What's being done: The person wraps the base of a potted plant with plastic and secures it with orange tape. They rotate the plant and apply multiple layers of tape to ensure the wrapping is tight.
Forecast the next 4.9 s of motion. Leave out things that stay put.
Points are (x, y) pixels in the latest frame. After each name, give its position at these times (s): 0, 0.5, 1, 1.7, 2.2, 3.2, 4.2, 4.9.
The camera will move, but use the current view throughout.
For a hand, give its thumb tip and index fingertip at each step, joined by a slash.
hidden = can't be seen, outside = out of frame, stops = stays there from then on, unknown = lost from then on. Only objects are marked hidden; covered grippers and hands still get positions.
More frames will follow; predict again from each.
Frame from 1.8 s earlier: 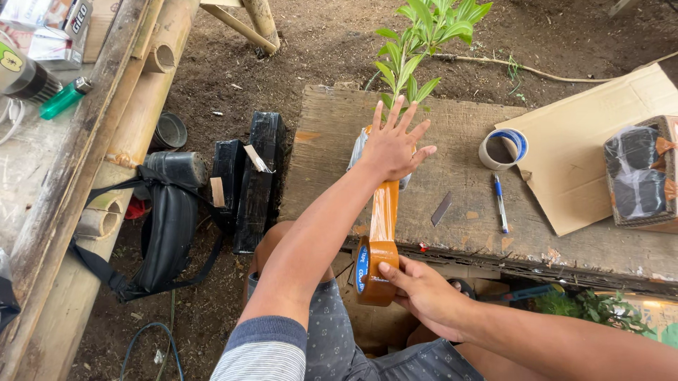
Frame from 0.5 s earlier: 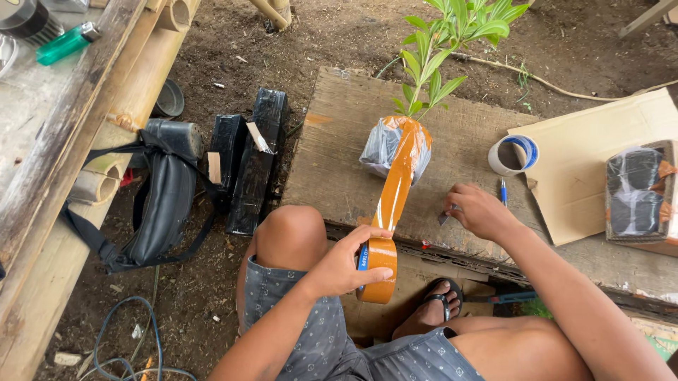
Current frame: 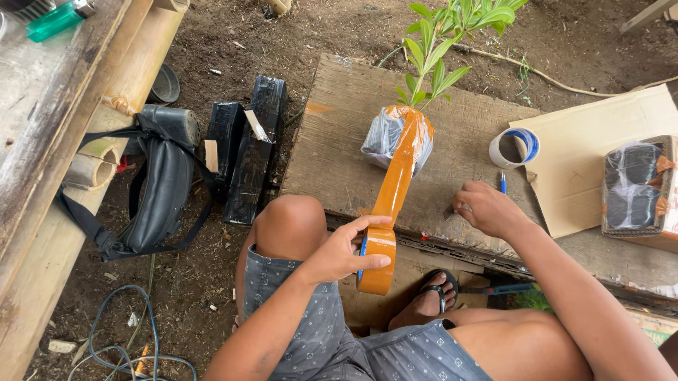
leafy plant in plastic-wrapped pot: (400, 135) (400, 135) (400, 135) (400, 135) (400, 135) (368, 120) (393, 99) (425, 122)
orange packing tape roll: (377, 260) (377, 261) (378, 260) (379, 262) (379, 284) (373, 301) (369, 287) (366, 297)
left hand: (386, 263)/(391, 222) (386, 258)/(390, 224) (391, 263)/(393, 227) (391, 266)/(393, 225) (397, 298)/(398, 249) (385, 311)/(404, 274) (383, 295)/(399, 265) (377, 306)/(398, 273)
right hand: (458, 211)/(457, 204) (462, 216)/(467, 205) (451, 209)/(449, 200) (414, 223)/(408, 220) (445, 215)/(446, 204) (392, 121)/(414, 123) (393, 98)/(430, 84) (410, 102)/(439, 82)

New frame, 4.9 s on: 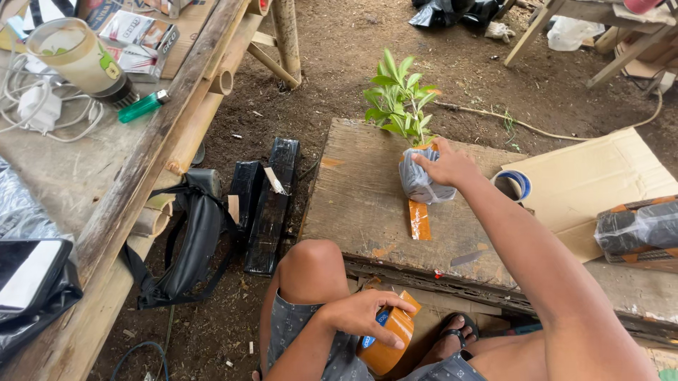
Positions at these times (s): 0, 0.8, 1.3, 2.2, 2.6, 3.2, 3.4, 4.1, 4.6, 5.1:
orange packing tape roll: (386, 340) (427, 253) (427, 251) (440, 239) (442, 225) (438, 229) (439, 229) (445, 254) (446, 256) (451, 257)
left hand: (398, 347)/(414, 314) (425, 232)/(403, 195) (408, 221)/(403, 206) (432, 153)/(424, 135) (441, 147)/(439, 127) (461, 157)/(446, 150) (467, 168)/(442, 154) (473, 165)/(461, 136) (462, 262)/(439, 219) (459, 262)/(440, 224)
right hand: (410, 157)/(433, 139) (434, 274)/(421, 253) (435, 269)/(423, 246) (447, 234)/(435, 231) (453, 217)/(437, 216) (445, 217)/(432, 218) (448, 219)/(434, 225) (455, 226)/(437, 241) (465, 229)/(457, 238) (468, 263)/(464, 253)

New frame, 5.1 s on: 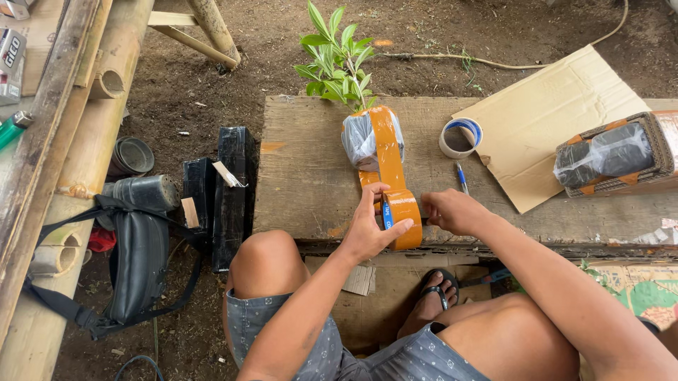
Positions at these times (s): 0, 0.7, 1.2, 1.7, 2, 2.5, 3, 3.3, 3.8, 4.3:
orange packing tape roll: (403, 220) (402, 220) (405, 216) (395, 228) (390, 201) (367, 198) (393, 195) (389, 196) stops
small grey cutter blade: hidden (402, 181) hidden hidden hidden (435, 192) stops
left hand: (410, 225)/(389, 188) (416, 226)/(392, 192) (415, 222)/(404, 187) (406, 229)/(408, 198) (398, 203)/(377, 161) (348, 164)/(337, 148) (386, 98)/(374, 82) (381, 104)/(372, 88) (378, 105)/(366, 77) (412, 118)/(390, 101)
right hand: (431, 220)/(426, 210) (420, 185)/(404, 179) (438, 195)/(430, 198) (429, 185)/(425, 177) (412, 191)/(405, 183) (371, 233)/(374, 207) (402, 186)/(387, 188) (399, 184)/(385, 188) (399, 184)/(387, 186) (398, 190)/(386, 193)

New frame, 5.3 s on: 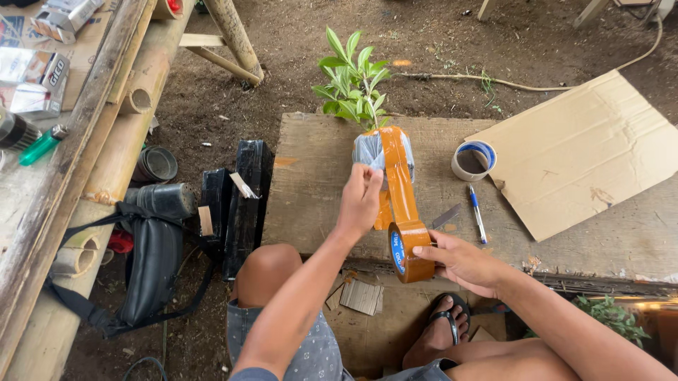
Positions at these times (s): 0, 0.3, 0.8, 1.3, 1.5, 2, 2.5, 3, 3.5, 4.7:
leafy plant in plastic-wrapped pot: (383, 153) (383, 153) (383, 153) (383, 153) (383, 153) (383, 153) (383, 153) (383, 153) (376, 152) (366, 150)
orange packing tape roll: (411, 252) (413, 249) (409, 251) (405, 254) (410, 253) (412, 252) (407, 254) (402, 316) (382, 314) (375, 319)
small grey cutter blade: (445, 216) (445, 216) (445, 216) (440, 222) (447, 221) (410, 202) (427, 217) (434, 215) stops
left hand: (377, 173)/(373, 182) (373, 186)/(374, 192) (410, 247)/(403, 219) (402, 243)/(404, 219) (408, 243)/(409, 217) (411, 241)/(412, 217) (413, 247)/(407, 220) (411, 310)/(433, 278) (395, 326)/(430, 300) (391, 328)/(426, 296)
right hand: (416, 249)/(402, 237) (419, 247)/(405, 236) (426, 258)/(405, 242) (447, 227)/(443, 218) (448, 226)/(449, 218) (427, 205)/(417, 198) (433, 215)/(429, 210) (425, 160)/(439, 149) (384, 106)/(413, 91) (375, 120)/(390, 143)

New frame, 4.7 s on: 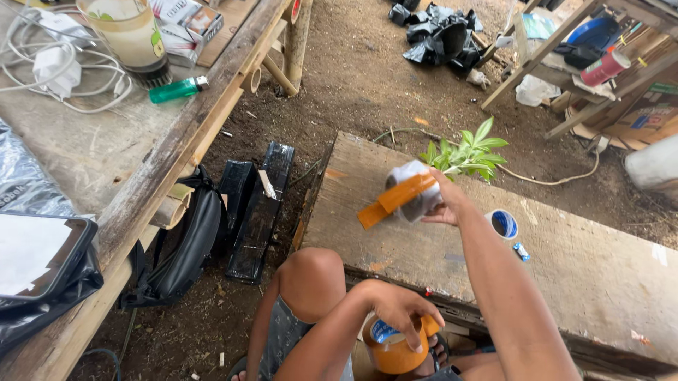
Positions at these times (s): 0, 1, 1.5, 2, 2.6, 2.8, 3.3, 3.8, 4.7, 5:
leafy plant in plastic-wrapped pot: (415, 188) (428, 194) (428, 194) (428, 194) (428, 194) (428, 194) (421, 194) (437, 201) (410, 204) (406, 206)
orange packing tape roll: (395, 342) (404, 256) (446, 231) (447, 211) (446, 220) (443, 222) (440, 224) (431, 220) (409, 219) (418, 236)
left hand: (417, 351)/(442, 328) (384, 227)/(373, 211) (389, 159)/(387, 158) (383, 157)/(381, 156) (388, 163)/(386, 166) (388, 164)/(387, 168) (378, 176)/(380, 177) (440, 209)/(405, 174) (402, 194)/(393, 198) (403, 196)/(388, 203)
right hand: (427, 165)/(424, 187) (415, 288)/(411, 254) (447, 224)/(444, 228) (436, 213)/(440, 214) (438, 210)/(442, 217) (439, 211)/(439, 219) (438, 216)/(437, 221) (444, 214)/(435, 223) (416, 216)/(409, 225) (422, 222)/(414, 230)

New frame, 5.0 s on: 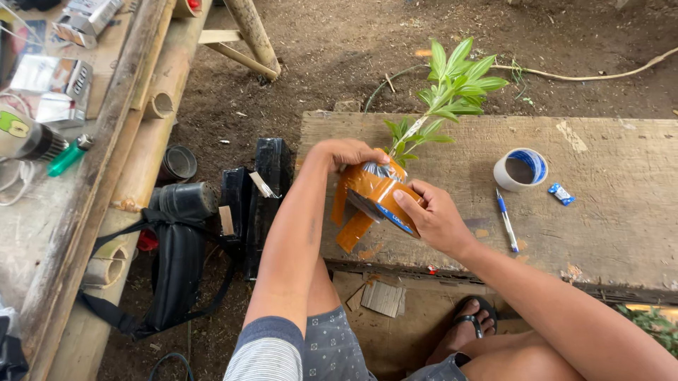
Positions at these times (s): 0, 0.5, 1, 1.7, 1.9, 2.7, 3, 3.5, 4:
leafy plant in plastic-wrapped pot: (373, 181) (373, 181) (356, 174) (341, 183) (340, 183) (325, 177) (323, 179) (358, 186) (343, 181)
orange packing tape roll: (400, 208) (378, 194) (371, 190) (374, 217) (366, 208) (345, 195) (372, 206) (391, 216) (342, 199)
left hand: (389, 161)/(382, 170) (393, 173)/(368, 168) (378, 167)/(364, 164) (349, 169)/(356, 156) (361, 161)/(342, 148) (347, 175)/(327, 173) (347, 176)/(326, 176) (375, 182)/(363, 165) (365, 178)/(347, 177)
right hand: (398, 193)/(397, 202) (378, 189)/(376, 195) (363, 184)/(364, 190) (370, 218)/(368, 216) (354, 205)/(356, 206) (336, 188)/(342, 198) (360, 197)/(369, 208) (379, 206)/(386, 214) (340, 198)/(346, 206)

